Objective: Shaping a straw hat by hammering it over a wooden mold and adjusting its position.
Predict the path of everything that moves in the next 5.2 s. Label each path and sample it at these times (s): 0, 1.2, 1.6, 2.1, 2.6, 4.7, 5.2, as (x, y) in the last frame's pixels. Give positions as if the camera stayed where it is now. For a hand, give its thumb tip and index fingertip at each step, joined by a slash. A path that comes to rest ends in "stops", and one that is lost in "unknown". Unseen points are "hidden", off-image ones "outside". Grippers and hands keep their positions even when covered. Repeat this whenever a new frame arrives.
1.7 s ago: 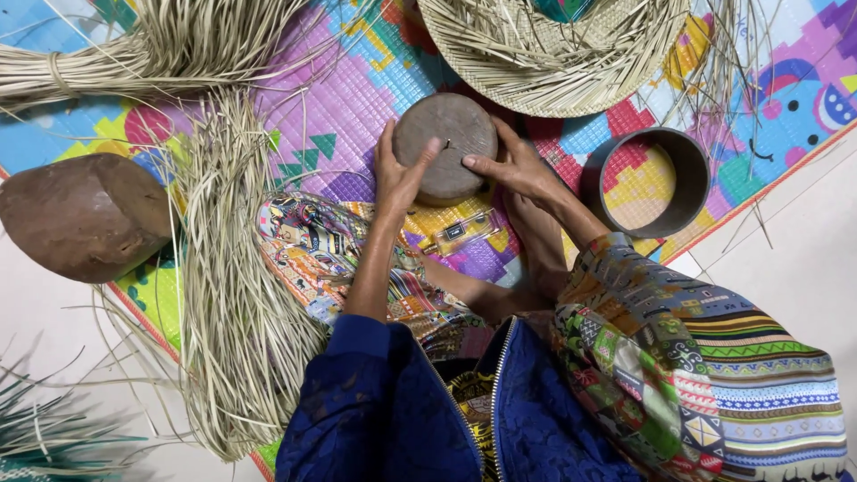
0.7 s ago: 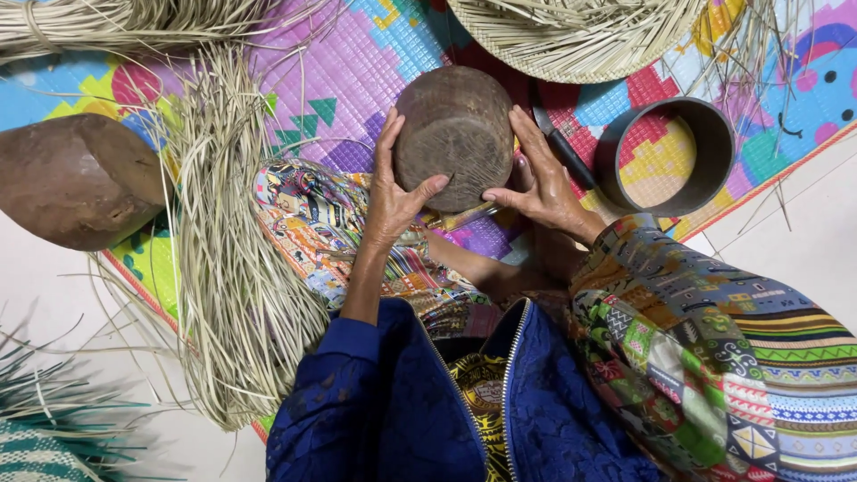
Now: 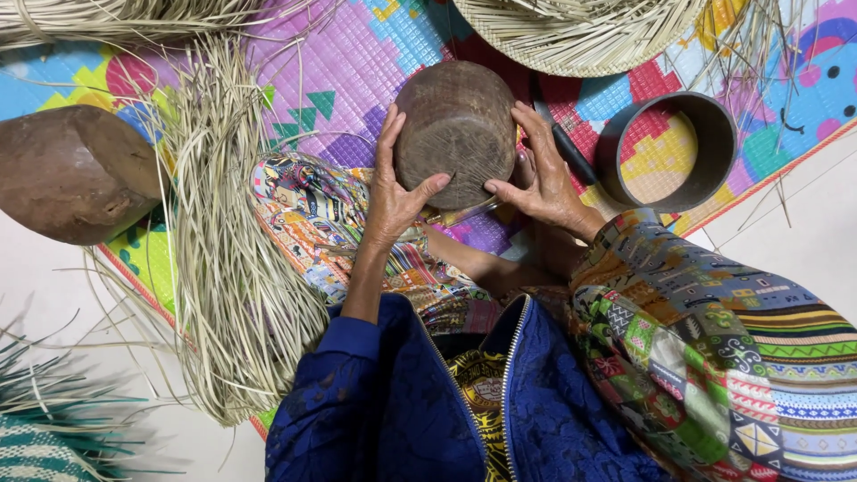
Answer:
round wooden hat mold with nail: (455, 135) (454, 119) (456, 119) (456, 119) (458, 121) (479, 135) (479, 135)
partly woven straw hat crown with long loose strands: (238, 281) (238, 281) (238, 281) (238, 281) (238, 281) (238, 281) (223, 312)
left hand: (453, 178)/(406, 115) (439, 130)/(401, 82) (440, 127)/(407, 82) (444, 127)/(409, 82) (446, 131)/(450, 119) (193, 442)/(186, 433) (177, 405)/(149, 380)
right hand: (484, 186)/(511, 110) (479, 134)/(504, 80) (476, 128)/(500, 81) (472, 114)/(497, 84) (480, 114)/(496, 79) (544, 155)/(550, 158) (703, 50)/(702, 39)

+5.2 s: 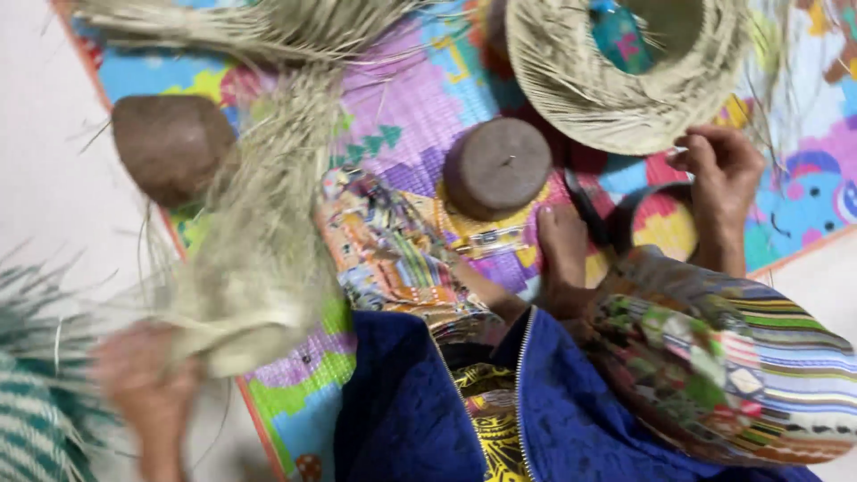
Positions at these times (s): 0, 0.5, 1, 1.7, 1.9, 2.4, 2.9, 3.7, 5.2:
partly woven straw hat crown with long loose strands: (248, 288) (107, 153) (444, 123) (474, 118) (496, 130) (502, 137) (493, 153) (483, 168) (486, 167)
left hand: (180, 368)/(165, 335) (240, 97)/(189, 26) (464, 92)/(449, 49) (531, 77)/(485, 51) (580, 87)/(547, 66) (505, 115)/(483, 76) (509, 167)/(519, 143) (500, 180)/(512, 157) (496, 179)/(509, 153)
right hand: (688, 141)/(687, 133) (678, 161)/(680, 150) (546, 155)/(531, 145) (554, 135)/(529, 117) (603, 129)/(574, 144) (569, 133)/(565, 118) (562, 164)/(544, 133) (544, 173)/(524, 158) (536, 166)/(524, 162)

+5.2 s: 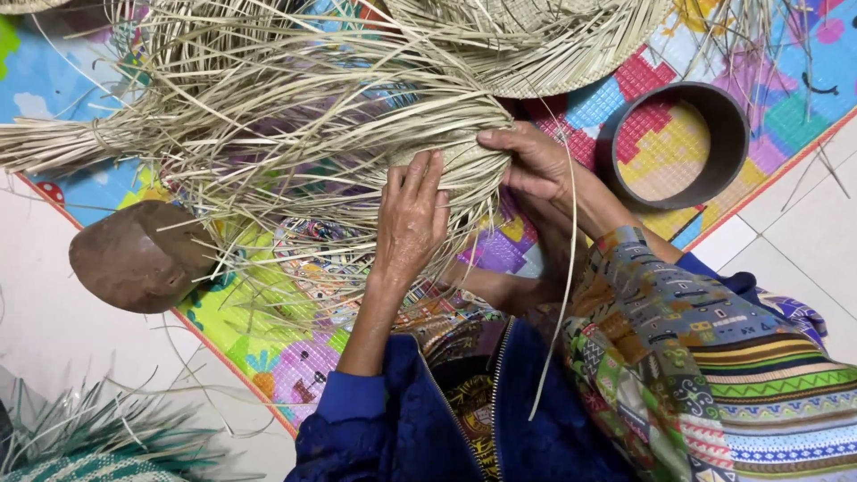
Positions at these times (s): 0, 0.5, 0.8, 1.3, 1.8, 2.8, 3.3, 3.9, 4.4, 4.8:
partly woven straw hat crown with long loose strands: (439, 161) (437, 167) (438, 167) (445, 172) (445, 169) (441, 174) (452, 177) (360, 128) (306, 130) (310, 157)
left hand: (439, 191)/(442, 157) (436, 186)/(442, 155) (437, 187)/(442, 158) (439, 193)/(444, 159) (439, 199)/(445, 166) (449, 206)/(447, 165) (450, 205)/(444, 163) (352, 169)/(357, 165) (344, 192)/(247, 134) (271, 180)/(264, 166)
right hand: (494, 140)/(481, 137) (491, 148)/(476, 141) (492, 150)/(476, 145) (495, 147)/(480, 146) (499, 149)/(488, 147) (467, 166)/(467, 164) (505, 144)/(510, 149) (404, 117)/(381, 99) (361, 193)/(318, 154) (390, 156)/(363, 137)

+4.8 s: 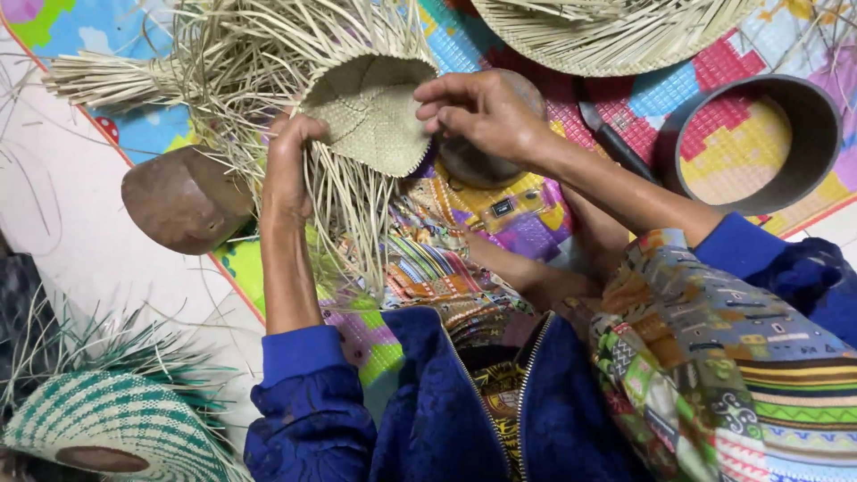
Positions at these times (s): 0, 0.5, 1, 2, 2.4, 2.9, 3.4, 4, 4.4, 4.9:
partly woven straw hat crown with long loose strands: (362, 110) (383, 130) (390, 140) (398, 140) (399, 140) (431, 128) (431, 89) (485, 113) (490, 118) (496, 125)
left hand: (320, 129)/(315, 115) (316, 122)/(318, 121) (370, 141)/(365, 136) (405, 146)/(397, 145) (403, 145)/(375, 150) (424, 130)/(399, 136) (409, 131)/(401, 96) (494, 149)/(502, 138) (531, 184)/(508, 138) (482, 150)/(485, 112)
right hand: (445, 118)/(419, 93) (418, 152)/(385, 118) (420, 147)/(407, 118) (421, 136)/(424, 132) (422, 132)/(423, 125) (488, 125)/(471, 113) (507, 143)/(496, 129) (530, 135)/(517, 129) (587, 80)/(554, 99) (533, 105)/(530, 98)

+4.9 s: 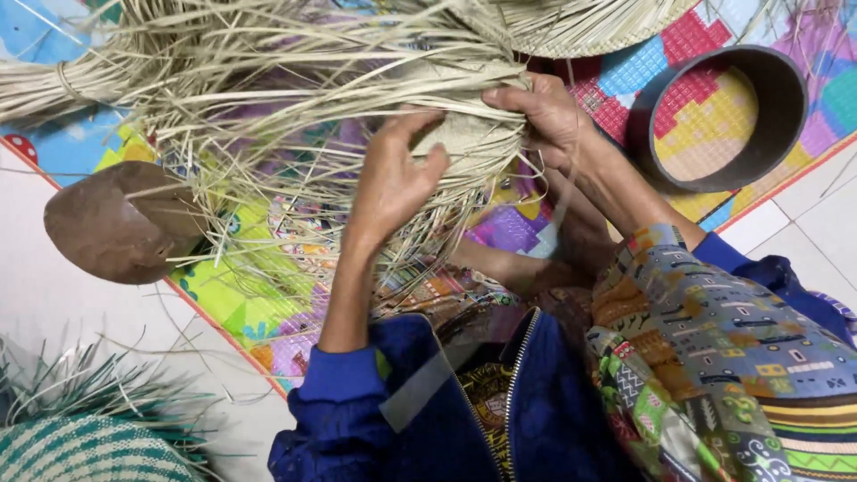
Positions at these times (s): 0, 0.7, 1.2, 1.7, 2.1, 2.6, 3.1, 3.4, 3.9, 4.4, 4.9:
partly woven straw hat crown with long loose strands: (453, 127) (451, 128) (451, 124) (455, 125) (458, 124) (449, 137) (449, 144) (453, 143) (453, 146) (452, 148) (446, 143)
left hand: (441, 158)/(439, 115) (444, 130)/(449, 120) (442, 128)/(449, 119) (446, 130)/(450, 122) (450, 126)/(451, 120) (442, 129)/(450, 126) (443, 128)/(447, 121) (445, 126)/(448, 118) (443, 130)/(449, 120) (442, 130)/(449, 122) (441, 129)/(420, 111)
right hand: (489, 103)/(485, 94) (488, 105)/(491, 96) (488, 104)/(487, 91) (487, 110)/(489, 94) (487, 105)/(496, 78) (482, 91)/(483, 80) (459, 125)/(465, 113) (463, 122)/(470, 111) stops

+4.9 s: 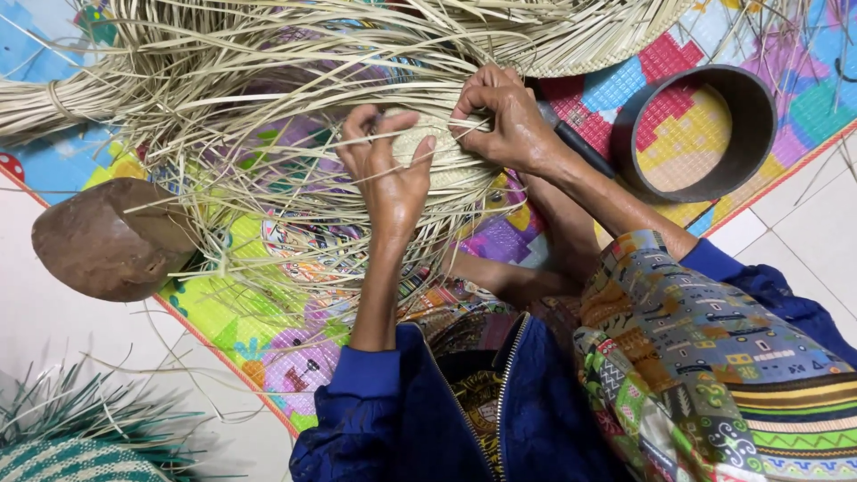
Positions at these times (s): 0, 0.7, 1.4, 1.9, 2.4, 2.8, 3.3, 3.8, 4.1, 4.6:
partly woven straw hat crown with long loose strands: (439, 154) (428, 146) (448, 144) (448, 141) (449, 154) (450, 144) (454, 144) (450, 142) (448, 153) (447, 149)
left hand: (434, 141)/(414, 124) (440, 147)/(384, 105) (461, 149)/(435, 123) (454, 177)/(444, 176) (514, 262)/(501, 230) (459, 163)/(445, 133) (482, 166)/(447, 110) (479, 173)/(431, 113) (475, 173)/(437, 116) (476, 169)/(439, 114)
right hand: (459, 136)/(463, 129) (462, 132)/(464, 128) (549, 80)/(549, 66) (484, 107)/(474, 90) (502, 102)/(489, 97) (494, 120)/(477, 102) (464, 100)/(440, 88) (476, 136)/(467, 114) (460, 143)/(465, 138) (461, 136)/(471, 137)

